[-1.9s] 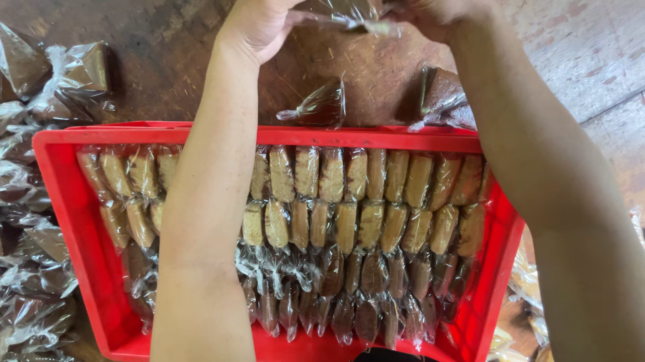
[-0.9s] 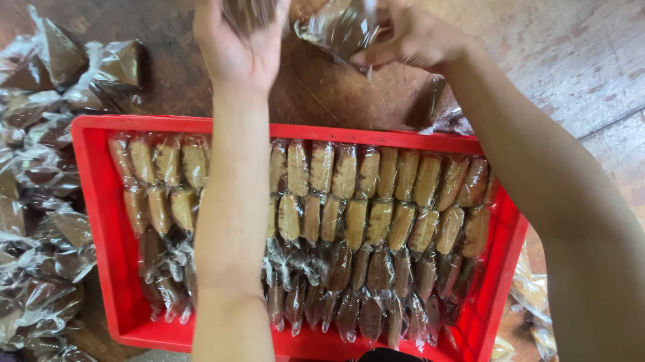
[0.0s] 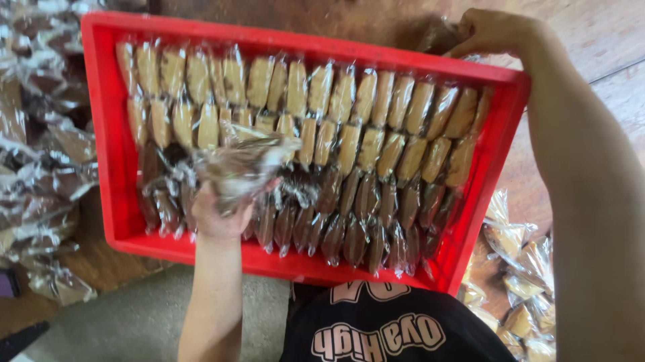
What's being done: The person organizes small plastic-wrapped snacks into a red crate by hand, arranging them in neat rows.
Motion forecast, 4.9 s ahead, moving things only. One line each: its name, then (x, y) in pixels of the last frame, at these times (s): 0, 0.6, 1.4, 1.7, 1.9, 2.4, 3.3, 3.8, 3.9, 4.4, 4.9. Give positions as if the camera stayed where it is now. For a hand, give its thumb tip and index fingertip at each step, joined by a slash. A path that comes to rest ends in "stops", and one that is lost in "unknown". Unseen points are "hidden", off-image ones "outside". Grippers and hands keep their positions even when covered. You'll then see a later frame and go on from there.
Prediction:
bunch of wrapped brown snacks: (237, 173) (256, 191) hidden hidden hidden hidden hidden hidden hidden hidden hidden
wrapped brown snack: (257, 156) (275, 200) hidden hidden hidden hidden hidden hidden hidden hidden hidden
wrapped brown snack: (438, 36) (528, 87) (244, 213) (247, 191) (241, 194) hidden hidden hidden hidden hidden hidden
wrapped brown snack: hidden hidden hidden hidden hidden hidden outside outside outside (317, 9) (181, 1)
wrapped brown snack: hidden hidden hidden hidden hidden hidden (437, 31) (457, 16) (456, 18) (461, 9) (454, 11)
left hand: (198, 185)/(231, 147) (289, 200)/(251, 186) (209, 175)/(221, 166) (213, 206)/(221, 172) (222, 198)/(220, 180) (234, 193)/(227, 189) outside outside outside (330, 25)/(348, 29) (202, 5)/(193, 7)
right hand: (450, 59)/(465, 46) (541, 76)/(540, 53) (238, 243)/(252, 209) (237, 198)/(254, 178) (229, 173)/(249, 143) (223, 172)/(235, 140) outside (449, 11)/(472, 2) (447, 14)/(472, 9) (466, 9)/outside outside

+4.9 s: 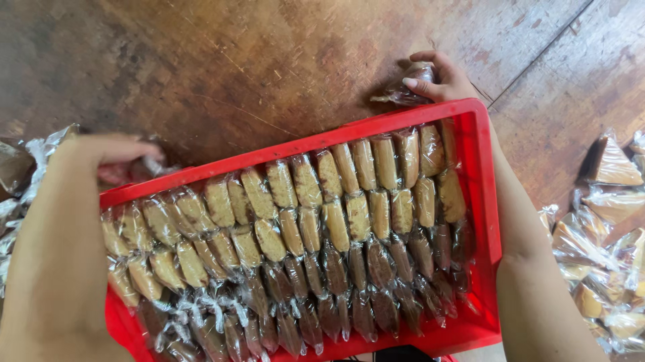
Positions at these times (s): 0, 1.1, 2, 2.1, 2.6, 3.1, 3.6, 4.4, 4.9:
wrapped brown snack: (147, 167) outside outside outside (203, 351) (226, 304) hidden hidden hidden
wrapped brown snack: (408, 86) (395, 188) (222, 339) (245, 326) (250, 302) (257, 297) hidden hidden hidden
left hand: (168, 159)/(159, 160) outside outside outside (216, 355)/(205, 321) (237, 307)/(226, 276) (245, 302)/(237, 277) (74, 257)/(35, 238) (102, 276)/(83, 264)
right hand: (409, 84)/(413, 58) (396, 233)/(406, 198) outside outside (231, 335)/(254, 320) (209, 283)/(212, 260) (201, 299)/(206, 258) (228, 339)/(222, 325) (237, 325)/(235, 318)

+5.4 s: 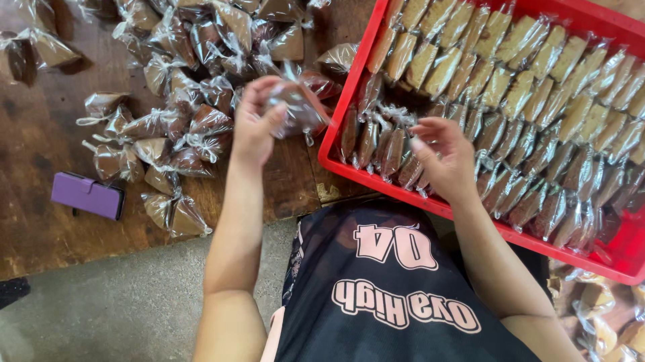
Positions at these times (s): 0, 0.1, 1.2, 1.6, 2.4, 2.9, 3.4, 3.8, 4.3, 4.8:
wrapped brown snack: (297, 107) (320, 129) (418, 112) (420, 107) (439, 119) hidden hidden hidden hidden hidden
wrapped brown snack: hidden hidden (310, 72) (388, 88) (424, 105) hidden hidden hidden hidden hidden
wrapped brown snack: (287, 43) (287, 43) (287, 43) (287, 43) (287, 43) (287, 43) (301, 45) (294, 56) (399, 92) (406, 92)
left hand: (284, 107)/(277, 81) (304, 125)/(300, 98) (305, 82)/(278, 52) (382, 100)/(364, 90) (436, 122)/(413, 102) (323, 102)/(316, 92) (306, 64)/(312, 41) (303, 67)/(287, 38) (383, 105)/(374, 90) (399, 99)/(388, 81)
right hand: (415, 143)/(422, 121) (396, 153)/(403, 121) (435, 103)/(452, 93) (432, 112)/(442, 87) (452, 101)/(456, 89) (396, 117)/(406, 98) (401, 116)/(412, 102) (403, 115)/(414, 101) (403, 109)/(421, 80) (412, 111)/(421, 84)

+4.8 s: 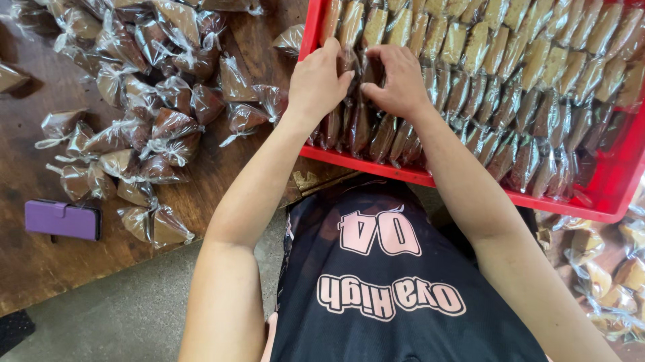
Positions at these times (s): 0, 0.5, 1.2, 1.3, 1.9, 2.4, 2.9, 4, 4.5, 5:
left hand: (351, 74)/(336, 56) (350, 58)/(349, 53) (331, 75)/(336, 49) (331, 82)/(333, 61) (389, 47)/(395, 24) (410, 92)/(420, 59) (400, 104)/(409, 71) (348, 117)/(347, 108) (345, 135)/(338, 119) (351, 149)/(348, 128)
right hand: (367, 85)/(372, 54) (371, 84)/(378, 67) (358, 69)/(370, 36) (353, 73)/(369, 37) (413, 66)/(414, 35) (414, 86)/(440, 51) (421, 113)/(440, 80) (361, 150)/(365, 139) (354, 156)/(368, 152) (359, 153)/(367, 146)

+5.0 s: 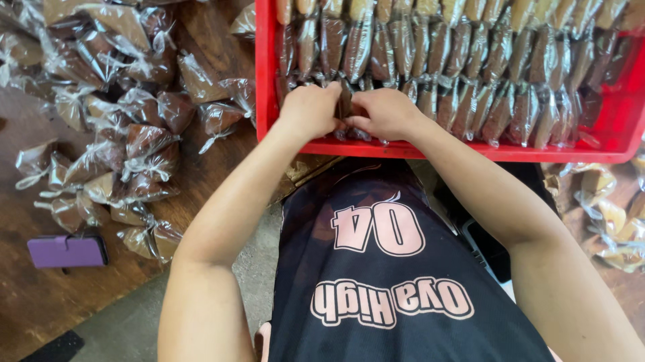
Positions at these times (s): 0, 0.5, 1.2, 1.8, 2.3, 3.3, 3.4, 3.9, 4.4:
wrapped tan-brown snack: (167, 241) (167, 241) (167, 241) (167, 241) (167, 241) (167, 241) (143, 239) (168, 214) (142, 224)
wrapped tan-brown snack: (137, 240) (137, 240) (137, 240) (137, 240) (137, 240) (137, 240) (91, 259) (112, 227) (107, 235)
pair of wrapped brown snacks: (188, 97) (188, 97) (188, 97) (188, 97) (188, 97) (188, 97) (188, 97) (188, 97) (165, 80)
left hand: (339, 120)/(332, 97) (425, 63)/(435, 20) (432, 69)/(438, 23) (517, 124)/(536, 70) (525, 120)/(541, 77) (132, 269)/(115, 270) (112, 264)/(91, 269) (104, 222)/(71, 225) (117, 115)/(83, 100)
right hand: (348, 123)/(357, 113) (425, 107)/(441, 50) (419, 123)/(438, 56) (531, 140)/(573, 52) (554, 113)/(599, 40) (269, 226)/(251, 227) (248, 229)/(230, 227) (163, 205)/(151, 187) (151, 117)/(128, 89)

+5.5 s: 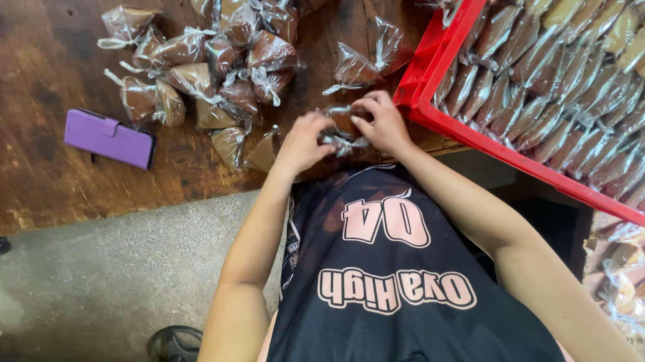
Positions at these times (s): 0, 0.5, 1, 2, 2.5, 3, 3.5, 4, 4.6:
pair of wrapped brown snacks: (342, 129) (340, 131) (380, 142) (477, 94) stops
wrapped reddish-brown snack: (355, 67) (355, 67) (355, 67) (361, 69) (340, 94) (335, 147) (327, 142) (324, 155) (306, 142)
wrapped brown snack: hidden hidden hidden hidden hidden hidden (379, 5) (324, 117) (348, 100)
left hand: (335, 154)/(335, 127) (298, 110)/(287, 92) (298, 85)/(286, 71) (370, 93)/(374, 62) (366, 103)/(344, 87) (349, 165)/(341, 146) (332, 140)/(330, 136) (345, 151)/(328, 139) (328, 144)/(305, 139)
right hand: (353, 120)/(356, 106) (344, 171)/(323, 131) (390, 178)/(379, 141) (483, 76)/(494, 39) (399, 52)/(418, 34) (426, 7)/outside outside/(389, 4) (343, 118)/(316, 106) (335, 121)/(354, 109)

